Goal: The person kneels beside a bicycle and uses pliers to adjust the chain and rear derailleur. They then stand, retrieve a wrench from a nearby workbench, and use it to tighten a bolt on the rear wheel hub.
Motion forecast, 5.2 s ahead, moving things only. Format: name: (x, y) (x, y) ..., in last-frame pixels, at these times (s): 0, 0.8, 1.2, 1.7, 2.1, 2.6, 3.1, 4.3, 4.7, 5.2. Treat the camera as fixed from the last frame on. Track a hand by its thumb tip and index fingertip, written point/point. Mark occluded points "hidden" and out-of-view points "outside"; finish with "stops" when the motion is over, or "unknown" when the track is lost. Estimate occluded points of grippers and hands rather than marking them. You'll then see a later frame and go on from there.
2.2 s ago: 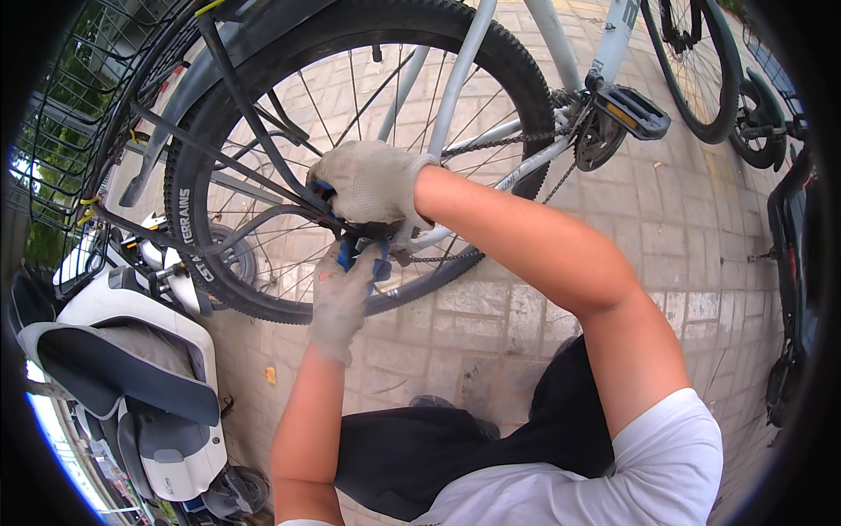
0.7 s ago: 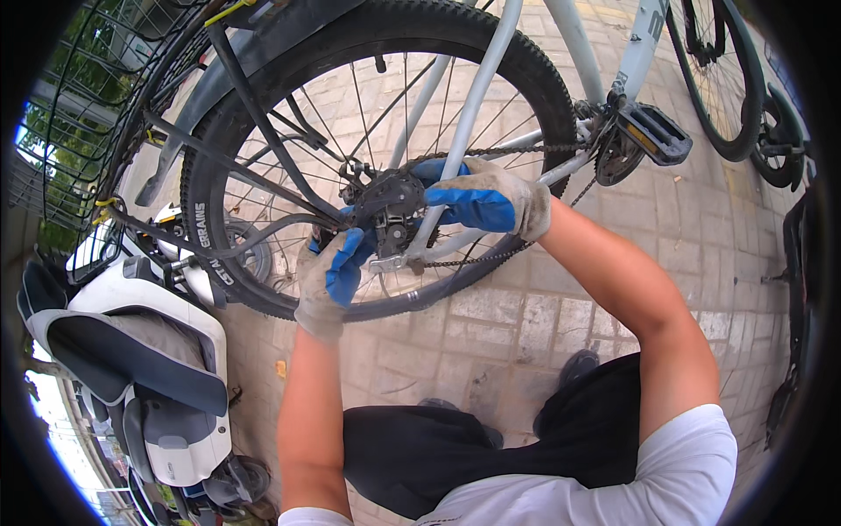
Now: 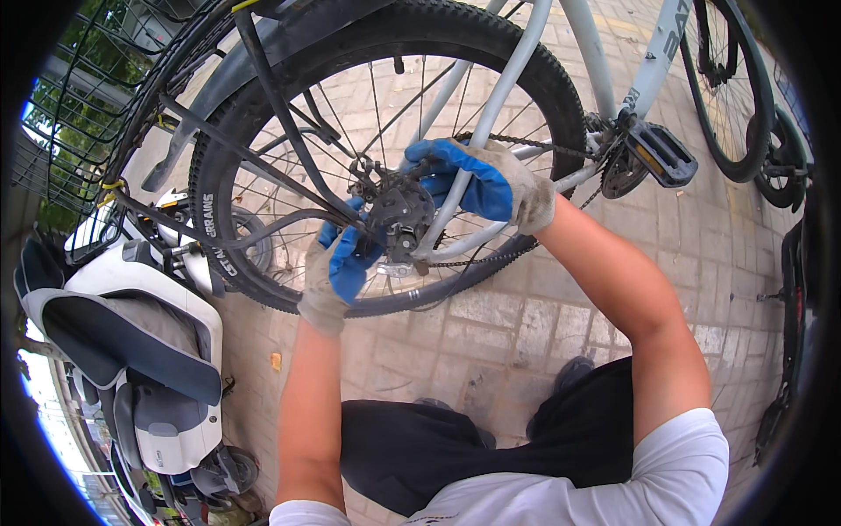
black rear derailleur: (397, 220) (394, 219) (380, 231) (383, 236) (384, 234) (384, 226) (384, 228) (396, 239) stops
bicycle chain: (526, 143) (534, 160) (524, 155) (522, 157) (529, 160) (478, 161) (478, 161) (478, 161) (518, 172) (533, 253)
left hand: (354, 227)/(356, 201) (357, 220)/(371, 223) (349, 215)/(367, 215) (349, 207)/(359, 198) (355, 221)/(355, 197) (348, 204)/(339, 178) (342, 208)/(333, 180) (345, 232)/(347, 217) (361, 229)/(352, 211) (377, 230)/(359, 204)
right hand: (447, 140)/(413, 151) (429, 219)/(453, 220) (383, 189)/(389, 186) (371, 192)/(383, 184) (366, 196)/(384, 195) (422, 319)/(438, 295) (460, 300)/(467, 287) (453, 250)/(451, 229) (540, 191)/(541, 158) (490, 166)/(499, 164)

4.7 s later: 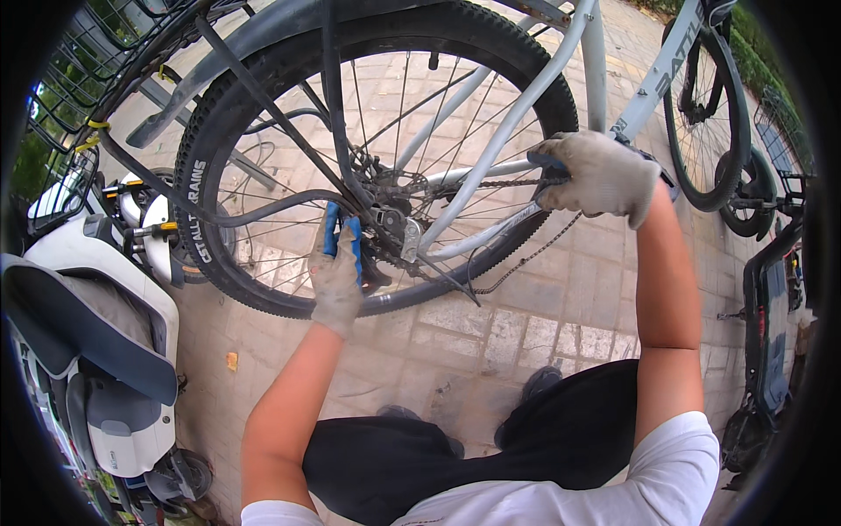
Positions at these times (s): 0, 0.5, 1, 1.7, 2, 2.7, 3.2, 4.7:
black rear derailleur: (390, 237) (389, 237) (388, 237) (351, 236) (362, 241) (359, 257) (352, 249) (348, 275)
bicycle chain: (515, 183) (517, 262) (431, 195) (521, 179) (498, 177) (476, 259) (487, 265) (495, 207)
left hand: (351, 224)/(340, 205) (368, 226)/(351, 198) (365, 220)/(340, 194) (310, 183)/(316, 171) (316, 197)/(320, 184) (314, 234)/(332, 236) (343, 265)/(330, 224) (324, 285)/(306, 257)
right hand: (540, 201)/(540, 172) (487, 175)/(493, 174) (440, 227)/(437, 177) (382, 220)/(370, 188) (416, 249)/(393, 185) (402, 233)/(390, 211) (388, 227)/(397, 218) (455, 267)/(457, 240)

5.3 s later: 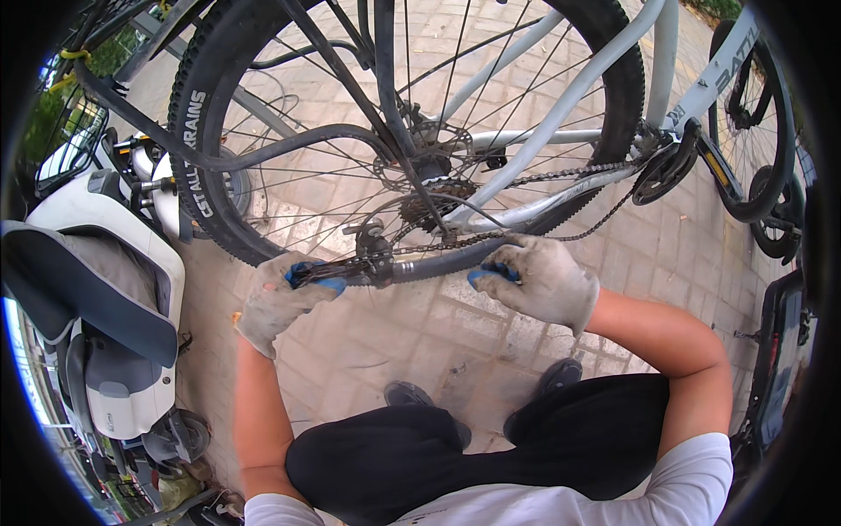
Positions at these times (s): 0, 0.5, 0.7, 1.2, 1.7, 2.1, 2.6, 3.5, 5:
black rear derailleur: (357, 258) (361, 259) (370, 256) (391, 247) (367, 244) (368, 252) (374, 250) (378, 229) (399, 213)
bicycle chain: (552, 176) (552, 176) (552, 176) (552, 176) (552, 176) (540, 180) (550, 175) (575, 171) (554, 202)
left hand: (332, 291)/(329, 275) (327, 293)/(324, 267) (332, 278)/(309, 231) (394, 264)/(409, 235) (320, 286)/(325, 263) (333, 289)/(310, 227) (345, 271)/(339, 229) (367, 250)/(351, 194) (415, 241)/(389, 202)
right hand: (483, 280)/(490, 253) (372, 285)/(373, 275) (374, 274)/(376, 263) (388, 277)/(390, 259) (433, 298)/(441, 256) (425, 292)/(429, 267) (451, 273)/(456, 240) (438, 276)/(440, 239) (414, 255)/(419, 227)

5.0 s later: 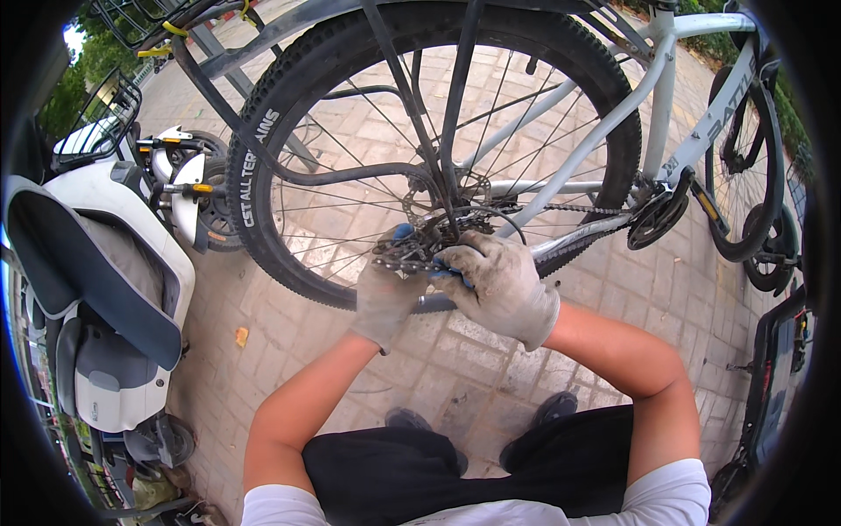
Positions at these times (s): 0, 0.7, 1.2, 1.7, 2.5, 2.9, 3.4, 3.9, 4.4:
black rear derailleur: (423, 246) (410, 271) (404, 264) (406, 266) (403, 276) (401, 278) (411, 286) (427, 294) (438, 295)
bicycle chain: (559, 243) (545, 254) (546, 266) (547, 276) (532, 286) (531, 301) (539, 307) (545, 292) (564, 295)
left hand: (435, 272)/(414, 235) (419, 270)/(401, 233) (391, 284)/(388, 248) (409, 321)/(399, 294) (423, 326)/(385, 287) (421, 326)/(400, 311) (440, 335)/(424, 308) (478, 322)/(464, 321) (464, 333)/(467, 335)
right hand: (441, 281)/(446, 258) (433, 317)/(428, 288) (438, 328)/(422, 305) (434, 346)/(427, 336) (448, 359)/(433, 339) (454, 376)/(438, 353) (459, 369)/(457, 360) (464, 323)/(462, 315) (468, 335)/(469, 325)

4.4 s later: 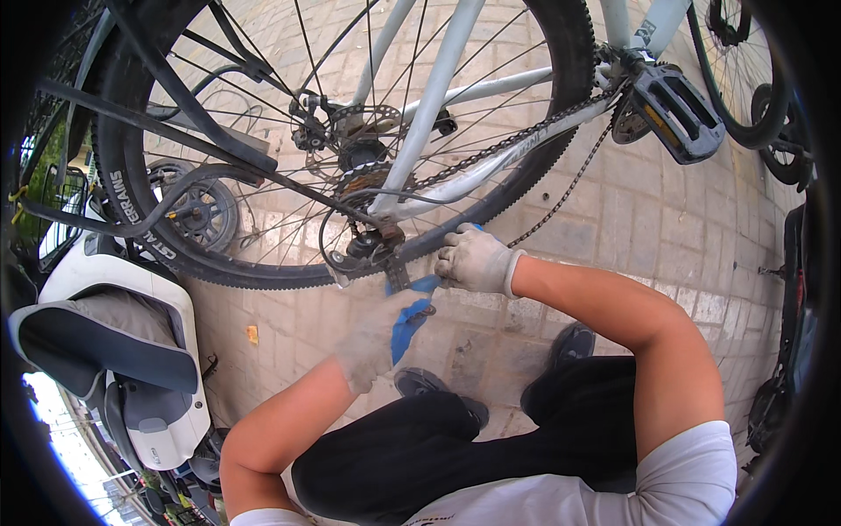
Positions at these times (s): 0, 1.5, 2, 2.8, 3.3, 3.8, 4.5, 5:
black rear derailleur: (381, 256) (362, 254) (381, 239) (371, 260) (397, 259) (382, 256) (366, 268) (382, 257)
bicycle chain: (552, 213) (572, 230) (434, 283) (549, 251) (550, 238) (554, 242) (495, 265) (511, 223)
left hand: (421, 294)/(429, 293) (319, 255)/(357, 234) (345, 253)/(384, 241) (314, 262)/(335, 247) (425, 272)/(425, 258) (398, 261)/(394, 247) (383, 276)/(371, 261) (399, 262)/(355, 222)
right hand: (444, 284)/(445, 271) (447, 346)/(458, 326) (484, 350)/(498, 318) (495, 360)/(494, 353) (485, 317)/(482, 310) (470, 321)/(469, 297) (450, 377)/(434, 306) (468, 333)/(462, 285)

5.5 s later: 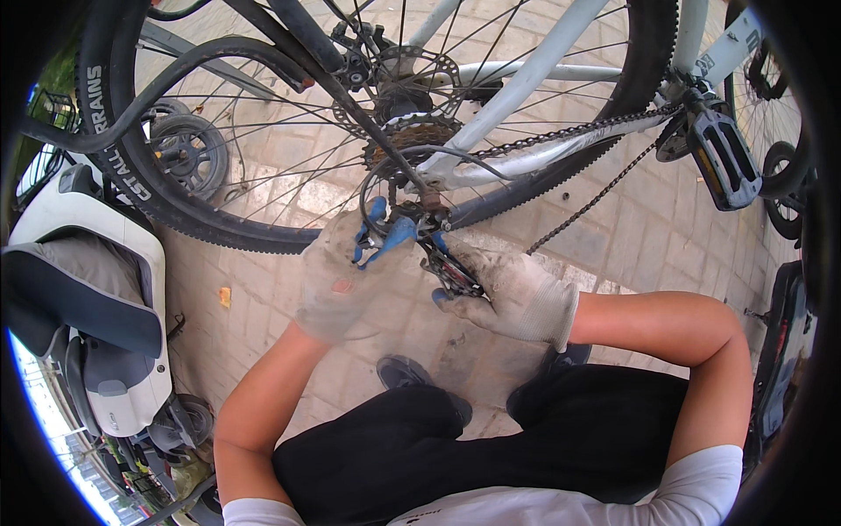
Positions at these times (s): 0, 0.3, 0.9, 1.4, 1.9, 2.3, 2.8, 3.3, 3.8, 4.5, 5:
black rear derailleur: (423, 239) (420, 241) (403, 245) (421, 246) (429, 237) (431, 236) (409, 236) (414, 227) (414, 227) (414, 227) hidden
left hand: (396, 239)/(377, 210) (394, 242)/(377, 199) (392, 258)/(373, 208) (408, 268)/(389, 221) (421, 259)/(398, 193) (416, 260)/(390, 194) (403, 267)/(393, 205) (390, 285)/(364, 207) (493, 407)/(488, 364) (484, 454)/(457, 409) (300, 486)/(291, 483)
right hand: (448, 303)/(446, 240) (450, 320)/(449, 243) (450, 328)/(434, 259) (449, 312)/(456, 249) (472, 238)/(472, 238) (460, 251)/(460, 242) (447, 307)/(456, 221) (540, 275)/(537, 246) (532, 386)/(536, 336) unknown

